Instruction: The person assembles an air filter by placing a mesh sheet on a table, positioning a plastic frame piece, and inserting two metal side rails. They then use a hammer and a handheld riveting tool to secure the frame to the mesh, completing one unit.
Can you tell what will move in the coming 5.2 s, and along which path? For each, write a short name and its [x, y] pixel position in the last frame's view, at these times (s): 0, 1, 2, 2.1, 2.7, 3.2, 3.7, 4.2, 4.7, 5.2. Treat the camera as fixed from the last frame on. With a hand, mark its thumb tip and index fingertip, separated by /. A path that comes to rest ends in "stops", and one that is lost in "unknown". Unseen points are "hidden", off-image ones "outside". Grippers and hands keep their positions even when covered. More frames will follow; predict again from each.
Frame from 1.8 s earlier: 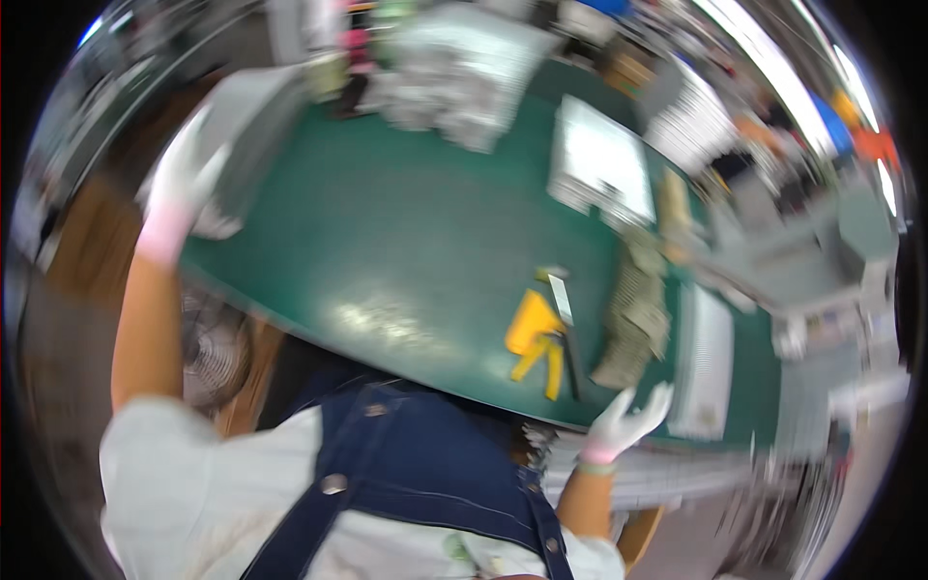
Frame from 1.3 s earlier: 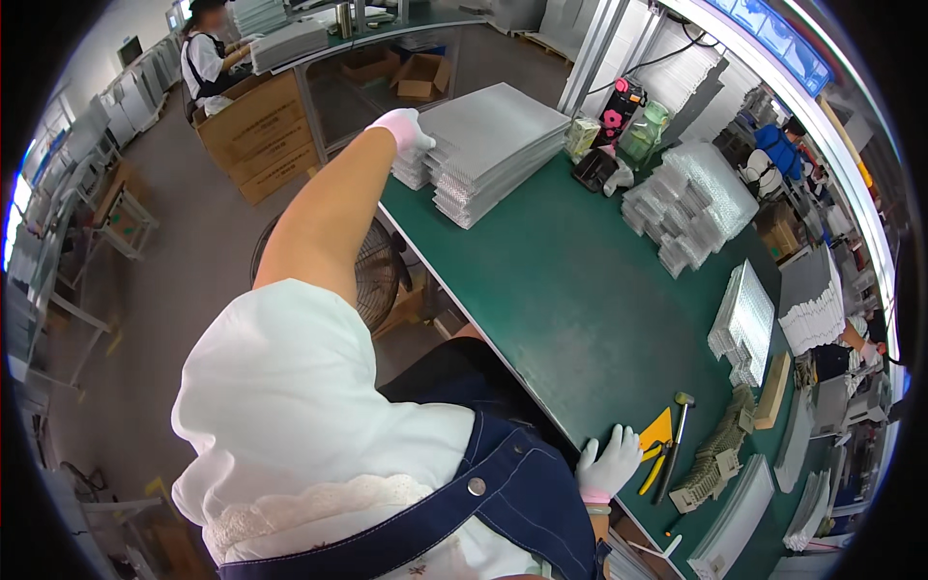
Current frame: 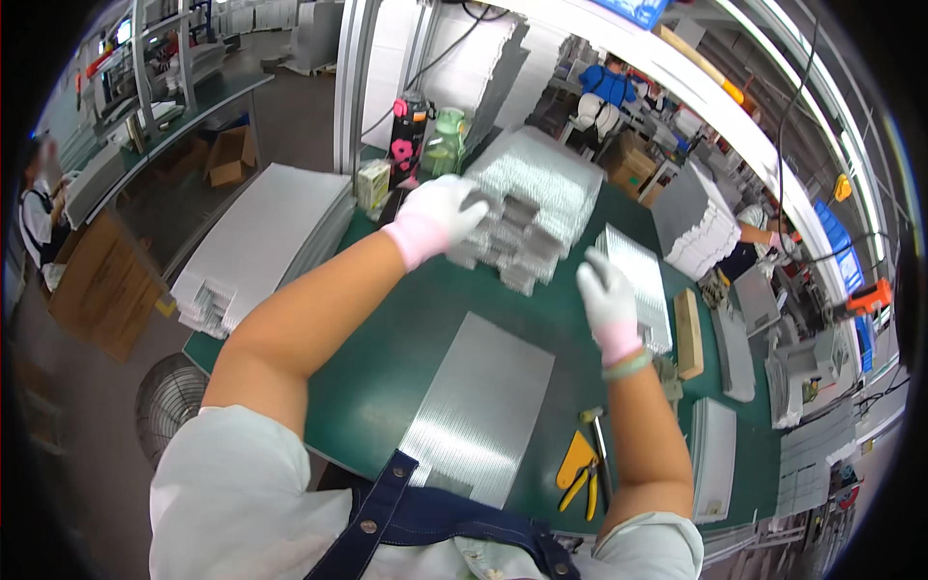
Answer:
notched silver mesh sheet: [534, 177] [542, 169] [597, 127] [589, 163] [494, 413] [480, 418] stops
left hand: [486, 211]/[469, 199] [504, 139]/[499, 131] [505, 88]/[539, 116] [530, 132]/[538, 134] [443, 423]/[418, 405] [443, 423]/[416, 411] [438, 420]/[416, 409] [434, 419]/[416, 402] [448, 414]/[446, 389] [465, 415]/[463, 375]
right hand: [582, 271]/[589, 255] [585, 190]/[617, 176] [656, 195]/[659, 178] [650, 229]/[660, 213] [524, 471]/[543, 462] [514, 464]/[533, 454] [512, 463]/[532, 454] [512, 462]/[532, 453] [505, 464]/[518, 438] [506, 392]/[541, 363]

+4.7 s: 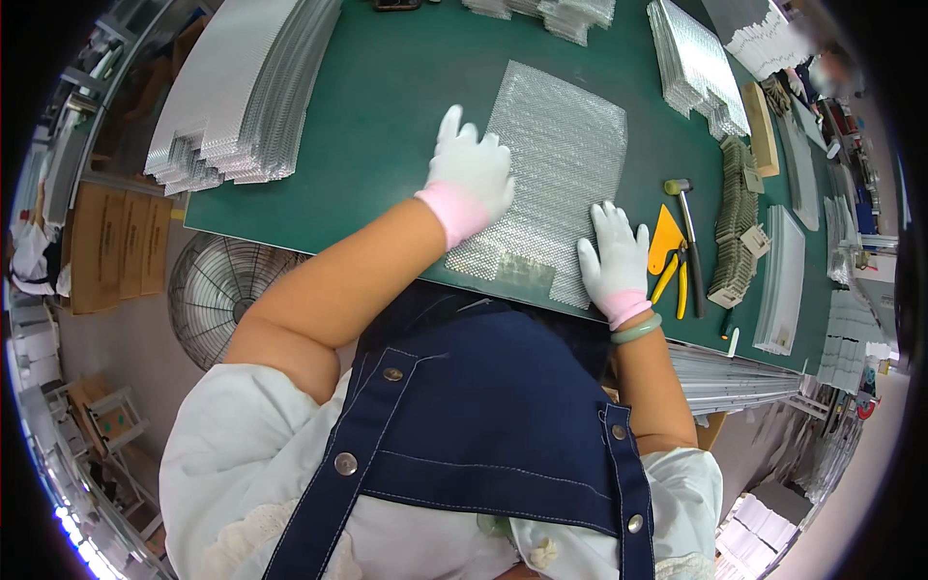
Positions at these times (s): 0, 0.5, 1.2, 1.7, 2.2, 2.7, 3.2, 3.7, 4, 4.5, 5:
notched silver mesh sheet: [703, 62] [703, 62] [703, 62] [699, 46] [733, 22] [795, 120] [654, 186] [554, 176] [551, 180] stops
left hand: [509, 181]/[501, 152] [530, 180]/[520, 132] [529, 161]/[515, 123] [527, 160]/[512, 126] [510, 166]/[515, 125] [679, 179]/[668, 82] [556, 216]/[546, 194] [513, 202]/[469, 165] [504, 193]/[464, 163] [496, 201]/[467, 172] [486, 193]/[458, 164]
right hand: [584, 242]/[596, 209] [574, 153]/[610, 121] [638, 83]/[642, 89] [675, 64]/[691, 78] [754, 52]/[750, 53] [802, 124]/[805, 96] [664, 275]/[701, 236] [578, 221]/[629, 198] [582, 222]/[625, 204] [569, 228]/[624, 200] [572, 231]/[621, 215]

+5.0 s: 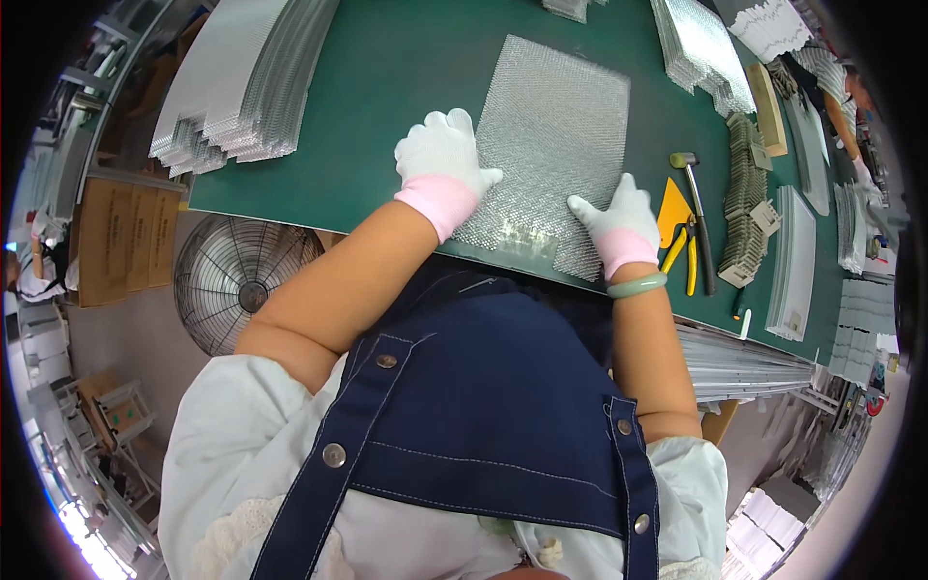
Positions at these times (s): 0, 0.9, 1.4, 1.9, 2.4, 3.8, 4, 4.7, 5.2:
notched silver mesh sheet: [551, 154] [547, 148] [547, 156] [547, 156] [540, 169] [536, 185] [536, 186] [542, 193] [542, 193]
gray-green plastic latch piece: [764, 217] [764, 217] [764, 217] [805, 213] [594, 349] [524, 286] stops
left hand: [488, 166]/[458, 137] [517, 255]/[507, 228] [488, 246]/[470, 239] [461, 247]/[475, 281] [476, 248]/[485, 267] [478, 249]/[499, 249] [482, 251]/[488, 248] [498, 273]/[498, 280] [493, 299]/[476, 311]
right hand: [577, 205]/[627, 189] [513, 275]/[544, 226] [758, 255]/[775, 246] [796, 189]/[821, 205] [595, 359]/[595, 324] [531, 288]/[518, 269] [532, 285]/[518, 266] [570, 278]/[553, 273] [578, 301]/[544, 305]

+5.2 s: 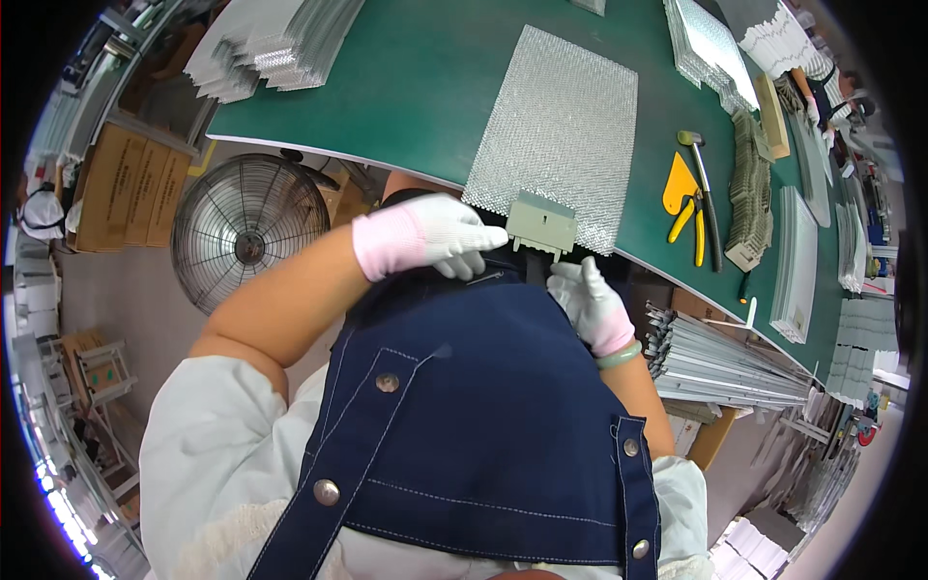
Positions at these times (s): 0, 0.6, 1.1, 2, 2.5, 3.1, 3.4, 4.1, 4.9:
notched silver mesh sheet: [561, 135] [563, 133] [561, 149] [563, 143] [560, 143] [562, 142] [563, 143] [565, 125] [592, 108]
gray-green plastic latch piece: [541, 226] [548, 217] [550, 251] [559, 242] [557, 241] [559, 236] [561, 236] [559, 211] [587, 176]
left hand: [503, 236]/[483, 255] [553, 192]/[580, 159] [554, 214]/[582, 185] [577, 221]/[578, 176] [576, 209]/[586, 171] [581, 192]/[589, 165] [580, 195]/[587, 167] [541, 106]/[515, 83] [542, 112]/[557, 76]
right hand: [587, 259]/[551, 268] [547, 214]/[523, 222] [550, 248]/[533, 246] [560, 237]/[547, 229] [557, 241]/[545, 231] [570, 238]/[561, 230] [572, 232]/[564, 228] [585, 185]/[619, 168] [680, 388]/[670, 403]

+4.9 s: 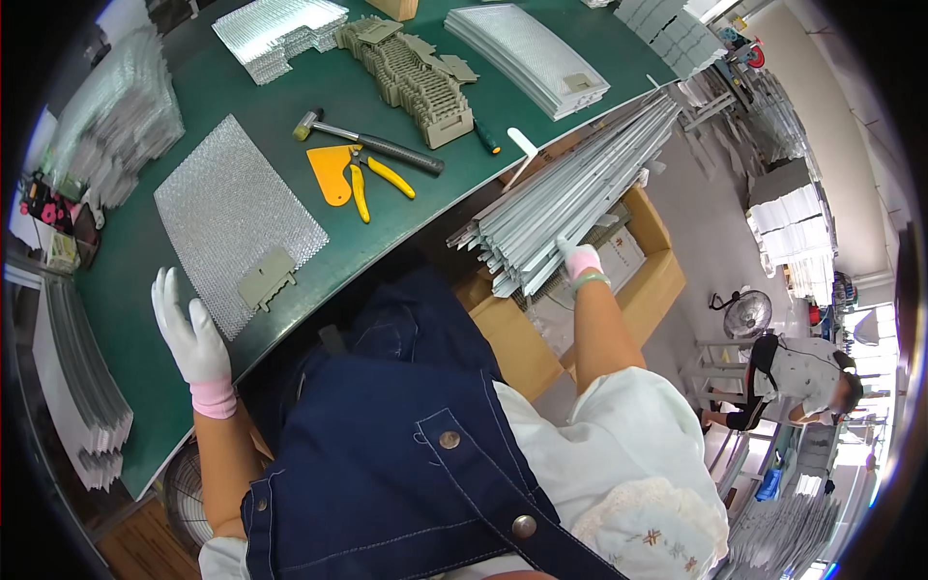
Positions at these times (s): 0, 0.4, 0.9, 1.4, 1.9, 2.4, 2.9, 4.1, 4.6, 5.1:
notched silver mesh sheet: [236, 222] [236, 222] [236, 222] [236, 222] [236, 222] [236, 222] [227, 272] [234, 290] [233, 284] [243, 270]
gray-green plastic latch piece: [267, 277] [267, 277] [267, 277] [267, 277] [267, 277] [267, 277] [272, 335] [277, 363] [278, 353] [282, 349]
bendable aluminum frame rail: [580, 217] [566, 217] [307, 337] [272, 391] [315, 339] [316, 424] [318, 408] [313, 430] [309, 427] [317, 404]
left hand: [194, 301]/[173, 269] [263, 318]/[241, 272] [67, 408]/[82, 385] [210, 388]/[198, 365] [226, 321]/[212, 304] [272, 397]/[274, 398] [245, 400]/[251, 384] [243, 413]/[251, 396] [237, 399]/[239, 377] [241, 388]/[241, 375]
right hand: [560, 239]/[569, 255] [555, 213]/[547, 222] [577, 204]/[561, 192] [402, 259]/[439, 169] [300, 196]/[312, 177] [322, 303]/[323, 250] [335, 295]/[346, 277] [329, 319]/[341, 318] [321, 315]/[322, 309] [320, 304]/[321, 304]

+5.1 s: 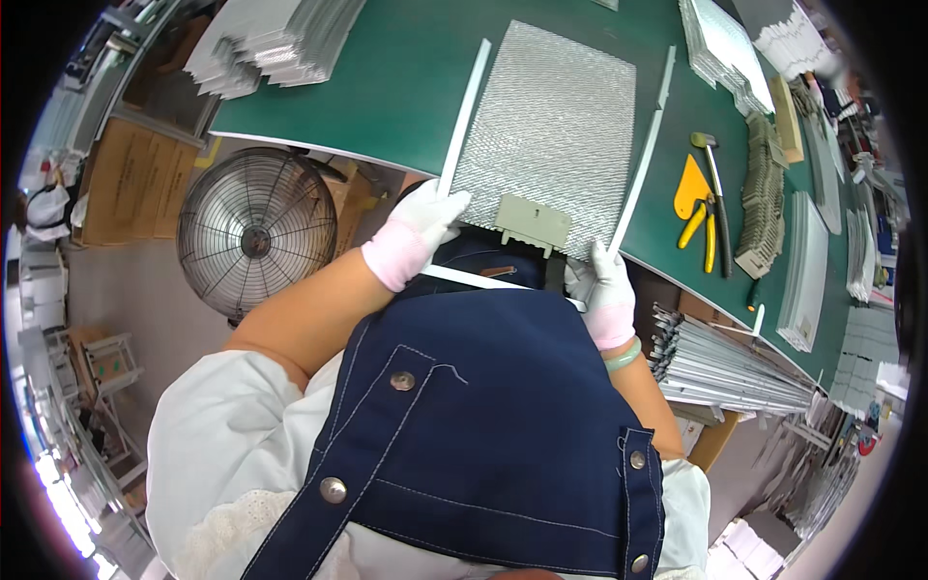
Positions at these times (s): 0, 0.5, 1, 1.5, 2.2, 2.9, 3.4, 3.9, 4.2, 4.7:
notched silver mesh sheet: [557, 138] [544, 141] [550, 142] [573, 130] [573, 142] [549, 153] [544, 152] [543, 152] [536, 156] [542, 162]
gray-green plastic latch piece: [532, 222] [527, 226] [522, 225] [567, 207] [563, 225] [535, 251] [530, 252] [520, 244] [509, 252] [503, 247]
bendable aluminum frame rail: [497, 284] [498, 279] [496, 273] [541, 253] [537, 269] [502, 292] [499, 287] [493, 281] [480, 288] [483, 285]
left hand: [467, 196]/[467, 186] [459, 199]/[460, 203] [458, 190]/[467, 178] [500, 168]/[509, 159] [500, 188]/[500, 181] [464, 248]/[469, 242] [455, 242]/[461, 245] [445, 219]/[448, 233] [438, 234]/[434, 245] [437, 214]/[440, 219]
right hand: [599, 242]/[592, 240] [596, 245]/[588, 235] [584, 248]/[580, 238] [637, 225]/[636, 223] [632, 245]/[633, 242] [602, 266]/[603, 258] [597, 266]/[595, 257] [586, 267]/[580, 257] [574, 276]/[570, 272] [564, 281]/[563, 277]

